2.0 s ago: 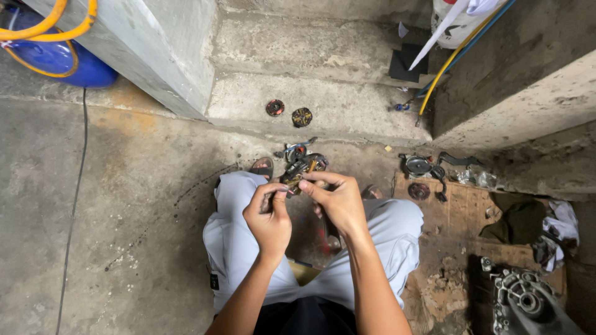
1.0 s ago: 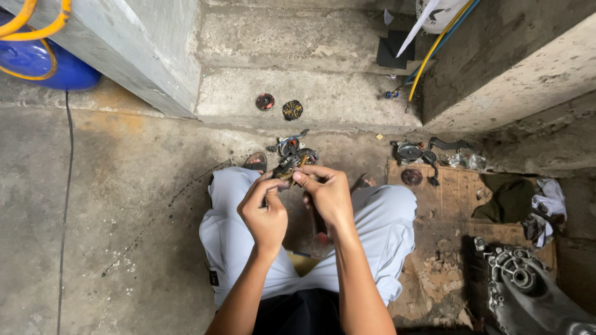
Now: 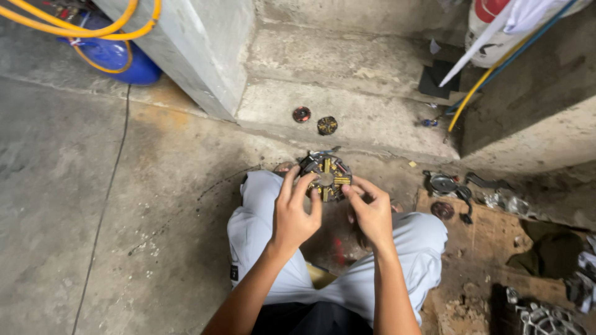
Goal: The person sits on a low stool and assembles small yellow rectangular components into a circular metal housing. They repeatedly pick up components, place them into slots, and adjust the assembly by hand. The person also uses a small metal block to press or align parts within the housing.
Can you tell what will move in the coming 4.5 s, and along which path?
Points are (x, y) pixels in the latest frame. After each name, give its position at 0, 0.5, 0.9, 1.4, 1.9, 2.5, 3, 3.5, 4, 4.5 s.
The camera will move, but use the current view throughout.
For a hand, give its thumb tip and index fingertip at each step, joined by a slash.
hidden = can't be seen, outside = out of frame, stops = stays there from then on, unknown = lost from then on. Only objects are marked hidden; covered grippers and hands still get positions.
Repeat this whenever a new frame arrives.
round black brush holder plate with yellow brass slots: (325, 177) (325, 168) (318, 168) (321, 169) (317, 172) (301, 197) (300, 199) (295, 208) (299, 210) (306, 211)
left hand: (314, 190)/(314, 175) (312, 176)/(307, 175) (304, 180)/(298, 181) (307, 183)/(301, 183) (302, 182)/(300, 178) (296, 209)/(291, 197) (298, 201)/(296, 194) (280, 212)/(282, 213) (286, 207)/(296, 204) (282, 212)/(296, 204)
right hand: (346, 188)/(344, 177) (344, 176)/(350, 168) (329, 167)/(332, 161) (326, 159)/(325, 155) (321, 165)/(322, 161) (315, 203)/(319, 193) (315, 206)/(317, 198) (310, 209)/(309, 203) (313, 212)/(313, 203) (324, 212)/(320, 208)

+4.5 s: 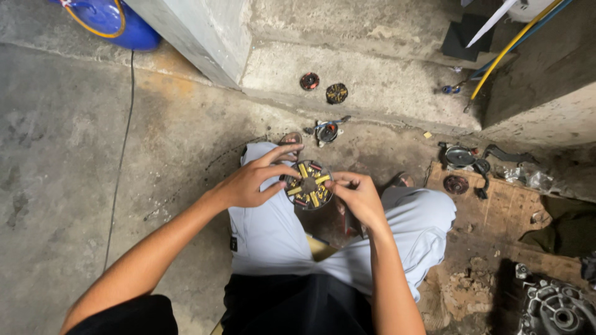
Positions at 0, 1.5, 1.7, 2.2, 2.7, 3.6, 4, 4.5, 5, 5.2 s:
round black brush holder plate with yellow brass slots: (309, 184) (309, 205) (317, 204) (318, 199) (373, 140) (348, 183) (349, 187) (353, 182) (336, 172) (335, 173)
left hand: (284, 186)/(298, 178) (299, 204)/(302, 200) (308, 204)/(310, 197) (307, 201)/(309, 194) (362, 146)/(366, 140) (335, 198)/(335, 189) (337, 199)/(337, 193) (339, 195)/(341, 187) (323, 183)/(327, 174) (326, 181)/(328, 172)
right hand: (329, 185)/(325, 181) (443, 224)/(453, 229) (449, 226)/(462, 233) (446, 229)/(452, 239) (483, 172)/(488, 172) (352, 205)/(350, 191) (358, 210)/(356, 192) (368, 203)/(373, 194) (349, 197)/(359, 184) (346, 193)/(359, 180)

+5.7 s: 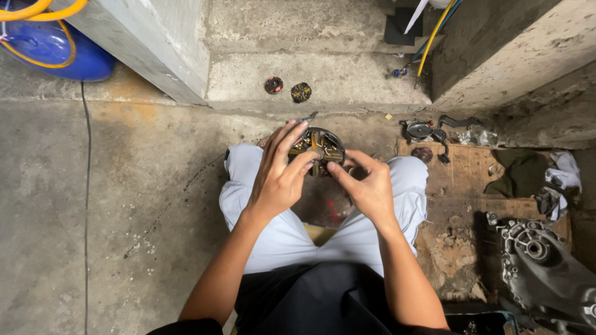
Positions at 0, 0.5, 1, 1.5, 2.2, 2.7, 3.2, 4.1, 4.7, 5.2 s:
round black brush holder plate with yellow brass slots: (316, 153) (317, 155) (315, 160) (305, 165) (301, 174) (297, 177) (293, 181) (293, 183) (291, 183) (285, 188)
left hand: (309, 164)/(315, 154) (310, 170)/(316, 162) (299, 173)/(315, 167) (297, 183)/(306, 173) (290, 183)/(300, 178) (288, 186)/(293, 185) (286, 189)/(288, 190) (289, 195)/(292, 199) (277, 196)/(291, 188) (285, 200)/(290, 195)
right hand: (332, 166)/(335, 155) (332, 165)/(334, 158) (329, 171)/(331, 163) (317, 179)/(326, 169) (313, 187)/(318, 177) (310, 189)/(318, 175) (306, 192)/(314, 180) (305, 193)/(313, 182) (304, 196)/(312, 183) (299, 199)/(305, 187)

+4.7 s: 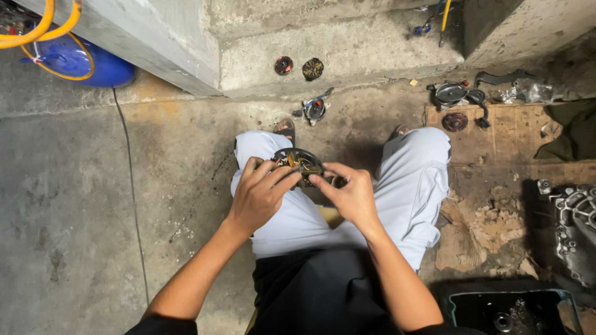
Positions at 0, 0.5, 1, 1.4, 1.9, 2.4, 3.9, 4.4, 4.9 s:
round black brush holder plate with yellow brass slots: (297, 167) (292, 172) (297, 163) (299, 163) (296, 162) (301, 158) (346, 134) (347, 130) (349, 127)
left hand: (283, 182)/(296, 173) (292, 185)/(296, 179) (298, 191)/(296, 180) (302, 188)/(299, 169) (299, 185)/(298, 175) (301, 185)/(301, 165) (338, 169)/(348, 146) (344, 157)/(353, 135) (347, 153)/(354, 130)
right hand: (312, 179)/(322, 165) (308, 182)/(314, 170) (311, 176)/(314, 169) (314, 172)/(315, 166) (312, 173)/(313, 165) (314, 170)/(314, 166) (358, 149)/(357, 147) (360, 146)/(360, 140) (361, 141)/(361, 138)

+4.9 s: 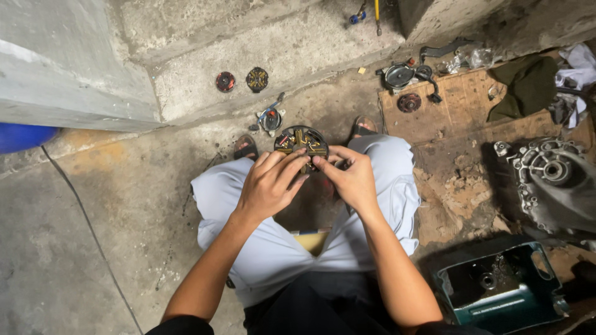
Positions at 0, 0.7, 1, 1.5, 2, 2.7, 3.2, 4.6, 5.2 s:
round black brush holder plate with yellow brass slots: (301, 149) (363, 68) (354, 70) (349, 71) (358, 78) (380, 84) (432, 122) (424, 123) (419, 118)
flat dark gray rectangular piece: hidden hidden hidden hidden hidden (405, 149) (412, 163) (421, 160) (432, 153)
left hand: (305, 177)/(306, 156) (351, 93)/(358, 87) (346, 97)/(350, 90) (346, 96)/(346, 87) (359, 97)/(354, 86) (362, 85)/(356, 79) (357, 129)/(354, 125) (293, 162)/(294, 161) (305, 168)/(308, 168)
right hand: (316, 160)/(316, 154) (368, 94)/(370, 87) (362, 99)/(361, 93) (359, 99)/(358, 92) (363, 103)/(364, 98) (378, 106)/(378, 105) (429, 129)/(425, 135) (428, 125)/(431, 129) (437, 118)/(439, 116)

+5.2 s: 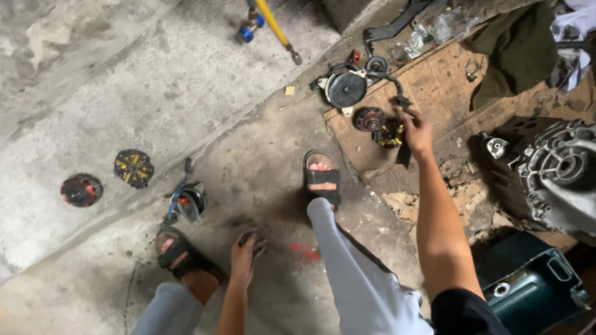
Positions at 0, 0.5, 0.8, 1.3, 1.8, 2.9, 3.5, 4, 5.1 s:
round black brush holder plate with yellow brass slots: (134, 167) (134, 167) (134, 167) (134, 167) (135, 157) outside outside outside outside
flat dark gray rectangular piece: (404, 154) (334, 186) (243, 220) (237, 194) (241, 216) outside outside outside outside
left hand: (255, 227)/(259, 221) (313, 197)/(298, 175) (232, 217)/(233, 210) (136, 164)/(117, 156) (144, 144)/(116, 161) (213, 284)/(181, 270) (248, 311)/(220, 300) (245, 312)/(215, 293) (234, 320)/(202, 300)
right hand: (401, 107)/(401, 100) (339, 157)/(321, 119) (233, 196)/(225, 167) (231, 181)/(212, 157) (234, 206)/(215, 190) (226, 322)/(211, 327) outside outside (262, 317)/(260, 309)

